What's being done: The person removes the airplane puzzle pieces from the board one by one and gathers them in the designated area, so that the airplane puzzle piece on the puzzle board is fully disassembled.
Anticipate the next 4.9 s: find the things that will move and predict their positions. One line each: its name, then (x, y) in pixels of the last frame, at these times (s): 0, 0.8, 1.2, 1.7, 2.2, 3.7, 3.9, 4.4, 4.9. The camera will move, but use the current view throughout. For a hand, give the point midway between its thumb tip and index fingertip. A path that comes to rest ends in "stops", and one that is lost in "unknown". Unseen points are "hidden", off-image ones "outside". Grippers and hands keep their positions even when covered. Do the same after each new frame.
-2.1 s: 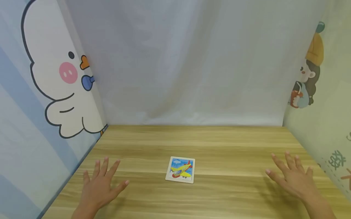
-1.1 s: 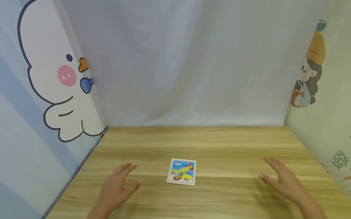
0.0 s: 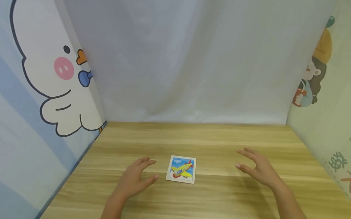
left hand: (156, 165) (167, 168) (173, 170) (179, 171) (182, 173) stops
right hand: (231, 156) (211, 154) (204, 154) (196, 154) (191, 153) (176, 155) (175, 156) stops

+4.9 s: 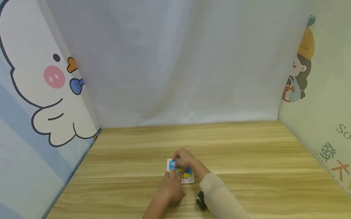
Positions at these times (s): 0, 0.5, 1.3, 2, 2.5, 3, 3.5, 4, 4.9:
blue puzzle piece with white cloud: (173, 164) (173, 164) (173, 164) (173, 159) (175, 157) (180, 158) (188, 156) (195, 154) (196, 151)
right hand: (171, 161) (172, 161) (171, 160) (171, 155) (173, 153) (179, 153) (186, 152) (194, 149) (193, 146)

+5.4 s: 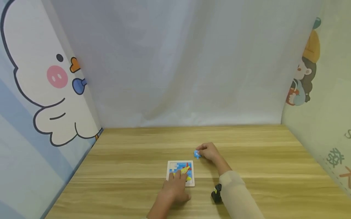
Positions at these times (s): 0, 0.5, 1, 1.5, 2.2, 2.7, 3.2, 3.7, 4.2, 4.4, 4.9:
right hand: (194, 148) (195, 148) (195, 149) (189, 153) (179, 159) (180, 163) stops

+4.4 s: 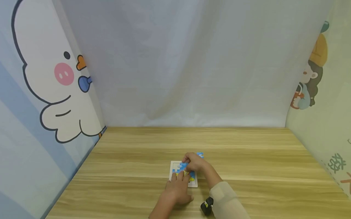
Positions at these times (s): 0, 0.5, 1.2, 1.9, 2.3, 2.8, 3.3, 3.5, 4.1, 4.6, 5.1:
blue sky puzzle piece: (183, 165) (183, 165) (183, 165) (182, 165) (182, 164) (182, 164) (184, 163) (185, 163) (188, 164) (193, 163) (202, 159)
right hand: (182, 163) (182, 163) (181, 162) (180, 162) (180, 161) (180, 162) (182, 160) (183, 159) (186, 159) (192, 158) (200, 155)

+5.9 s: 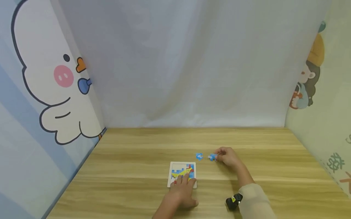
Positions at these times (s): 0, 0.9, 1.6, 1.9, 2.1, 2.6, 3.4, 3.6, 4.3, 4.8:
right hand: (211, 153) (211, 151) (210, 151) (206, 152) (201, 153) (193, 156) (188, 163) stops

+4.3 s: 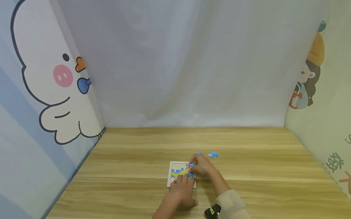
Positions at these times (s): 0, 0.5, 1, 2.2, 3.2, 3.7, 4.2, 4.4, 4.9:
puzzle piece with red airplane tail: (190, 167) (189, 166) (192, 164) (217, 161) (227, 157) (228, 154) stops
left hand: (193, 186) (193, 186) (192, 186) (187, 189) stops
right hand: (187, 163) (187, 161) (190, 159) (213, 156) (223, 151) (225, 150) (225, 150) (224, 150) (221, 151)

